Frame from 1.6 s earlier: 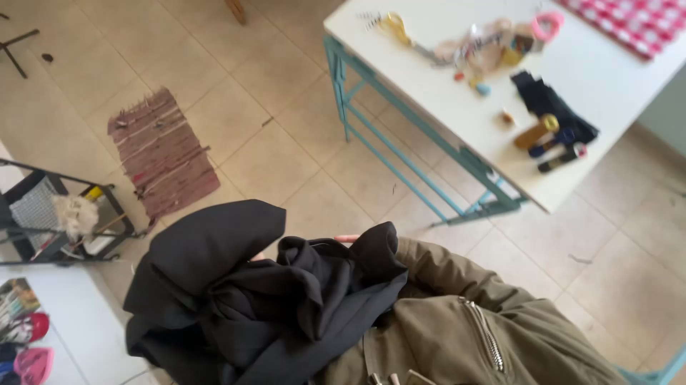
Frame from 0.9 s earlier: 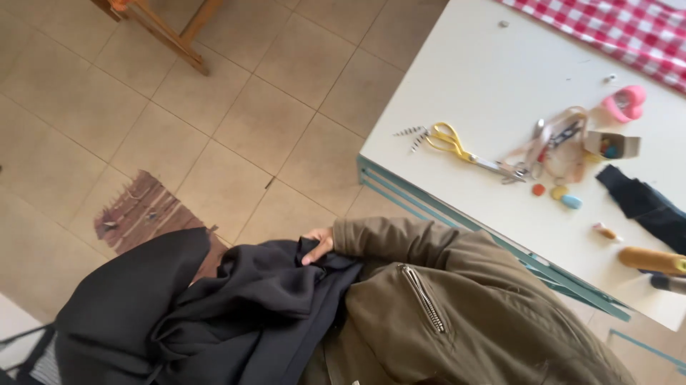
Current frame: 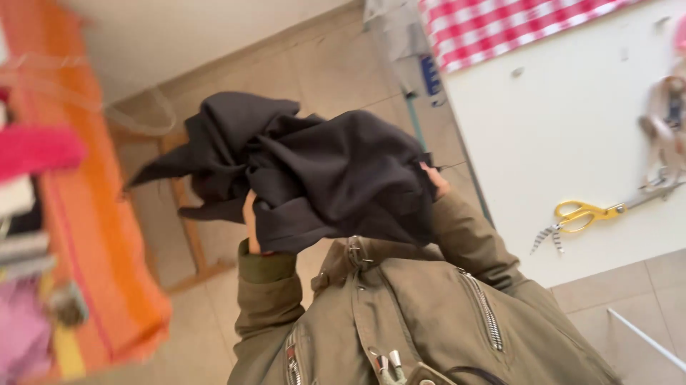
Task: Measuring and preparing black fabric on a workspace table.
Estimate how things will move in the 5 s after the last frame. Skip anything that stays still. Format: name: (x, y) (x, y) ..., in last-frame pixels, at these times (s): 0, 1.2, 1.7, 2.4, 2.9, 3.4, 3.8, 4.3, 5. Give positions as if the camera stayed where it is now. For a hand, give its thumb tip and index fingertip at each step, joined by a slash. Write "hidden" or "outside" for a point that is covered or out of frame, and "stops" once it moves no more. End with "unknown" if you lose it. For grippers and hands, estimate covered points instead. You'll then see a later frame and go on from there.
black fabric garment: (311, 176) outside outside outside outside outside outside outside outside
left hand: (225, 187)/(238, 169) outside outside outside outside outside outside outside outside
right hand: (414, 160)/(396, 163) outside/(523, 6) unknown

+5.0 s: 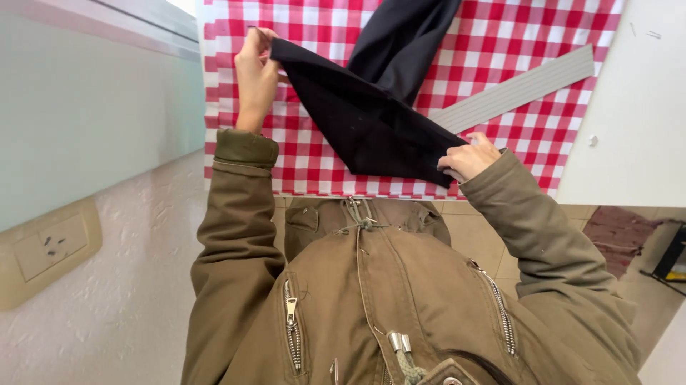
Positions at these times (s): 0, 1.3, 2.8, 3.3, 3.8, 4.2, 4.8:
black fabric garment: (381, 91) (356, 102) outside outside outside outside (530, 117)
small dark thread snips: outside outside outside outside outside outside (459, 170)
left hand: (281, 47)/(284, 45) (259, 85)/(247, 67) (429, 140)/(428, 138) (414, 134)/(414, 129) (389, 135)/(390, 130) (372, 135)/(373, 129) (427, 146)/(428, 143)
right hand: (453, 170)/(438, 165) (421, 159)/(424, 148) (552, 187)/(559, 180) outside outside outside (458, 179)/(450, 175)

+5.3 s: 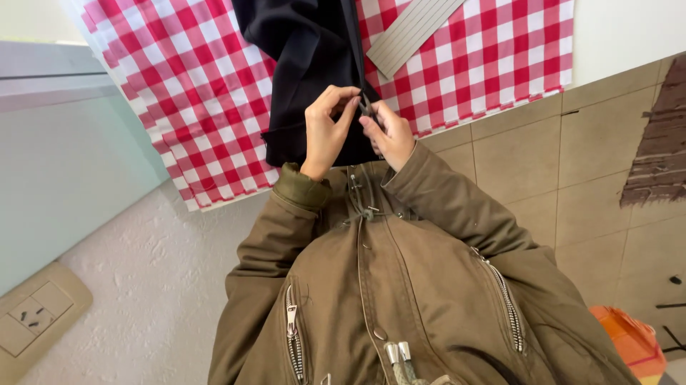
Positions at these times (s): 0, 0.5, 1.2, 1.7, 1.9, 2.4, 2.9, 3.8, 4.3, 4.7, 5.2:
black fabric garment: (305, 64) (306, 58) (307, 56) (309, 54) (309, 52) (310, 53) (310, 54) (313, 55) (317, 51) (321, 43) (321, 42)
small dark thread snips: (368, 109) (367, 109) (369, 107) (369, 103) (370, 101) (373, 104) (373, 105) (391, 88) (400, 81) (388, 104) (389, 96)
left hand: (357, 102)/(356, 95) (357, 100)/(357, 92) (358, 101)/(358, 92) (358, 100)/(359, 93) (360, 100)/(361, 93) (359, 100)/(362, 92) (360, 102)/(363, 91) (355, 97)/(358, 89) (368, 89)/(366, 81) (380, 83)/(380, 73) (382, 82)/(383, 72)
right hand: (361, 124)/(363, 125) (365, 118)/(363, 120) (367, 116)/(363, 119) (369, 112)/(365, 120) (374, 109)/(370, 123) (372, 113)/(370, 122) (372, 112)/(370, 120) (373, 93)/(381, 83) (381, 87)/(382, 85) (387, 108)/(389, 105) (386, 105)/(385, 113)

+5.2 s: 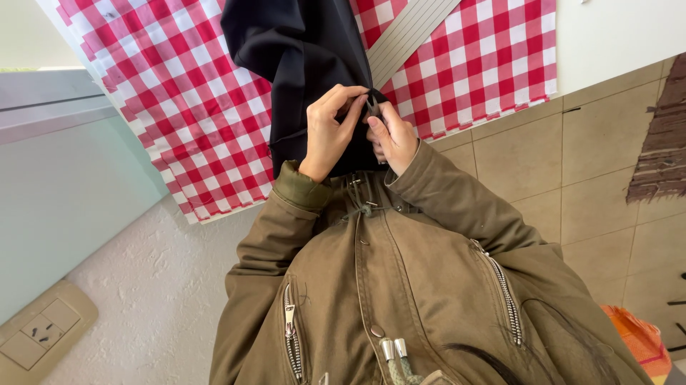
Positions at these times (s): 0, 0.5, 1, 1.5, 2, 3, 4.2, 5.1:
black fabric garment: (303, 62) (303, 61) (306, 60) (309, 60) (311, 53) (309, 47) (309, 49) (306, 39)
small dark thread snips: (374, 109) (375, 106) (375, 105) (391, 94) (398, 90) (376, 100) (394, 83) (378, 103)
left hand: (364, 97)/(365, 88) (363, 99)/(365, 88) (364, 101)/(366, 90) (363, 98)/(364, 89) (366, 94)/(365, 83) (365, 86)/(369, 75) (362, 84)/(363, 76) (370, 76)/(371, 69)
right hand: (371, 118)/(371, 125) (373, 114)/(368, 122) (376, 112)/(368, 122) (374, 97)/(387, 77) (378, 90)/(386, 86) (371, 111)/(371, 118) (375, 83)/(393, 75) (372, 108)/(379, 100)

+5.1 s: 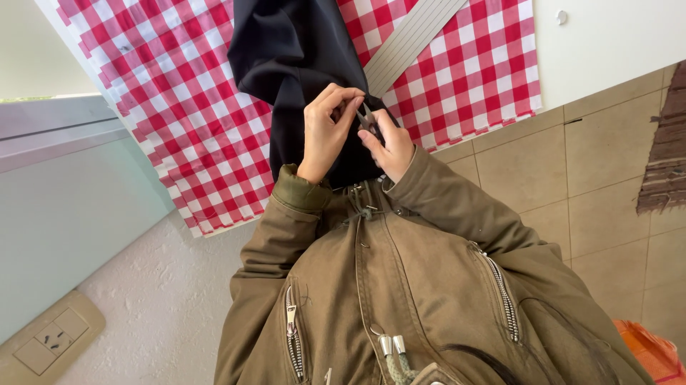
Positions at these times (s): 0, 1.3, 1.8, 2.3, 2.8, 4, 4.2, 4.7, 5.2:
small dark thread snips: (369, 122) (380, 111) (390, 95) (402, 87) (373, 108) stops
right hand: (363, 127)/(370, 119) (376, 112)/(370, 121) (373, 94)/(380, 87) (384, 89)/(389, 87) (369, 115)/(363, 118) (372, 110)/(369, 119) stops

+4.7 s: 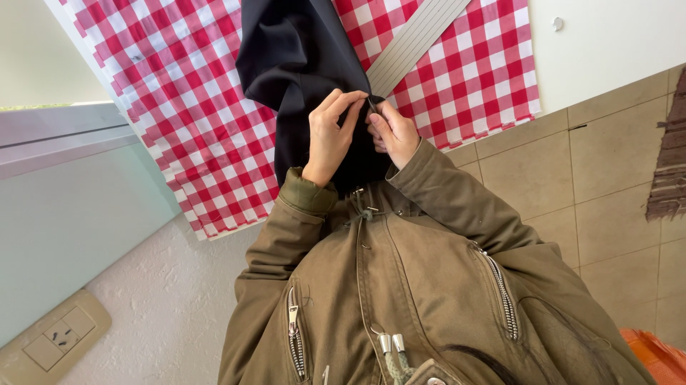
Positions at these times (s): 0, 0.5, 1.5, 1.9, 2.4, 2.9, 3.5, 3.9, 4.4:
black fabric garment: (305, 70) (305, 70) (309, 68) (309, 69) (315, 67) (309, 55) (315, 53) stops
small dark thread snips: (375, 109) (375, 109) (393, 95) (395, 89) (400, 98) (378, 102) (384, 96) (390, 97) (406, 82)
left hand: (361, 101)/(362, 91) (360, 102)/(363, 92) (358, 99)/(360, 91) (352, 91)/(353, 86) (375, 89)/(375, 80) (370, 83)/(373, 75) (372, 85)/(376, 73) (373, 84)/(377, 71) (364, 71)/(364, 66)
right hand: (373, 115)/(369, 123) (373, 115)/(369, 123) (371, 99)/(377, 88) (377, 93)/(381, 89) (391, 95)/(393, 90) (370, 107)/(374, 102) (378, 99)/(374, 104) (389, 96)/(386, 109) (386, 82)/(395, 78)

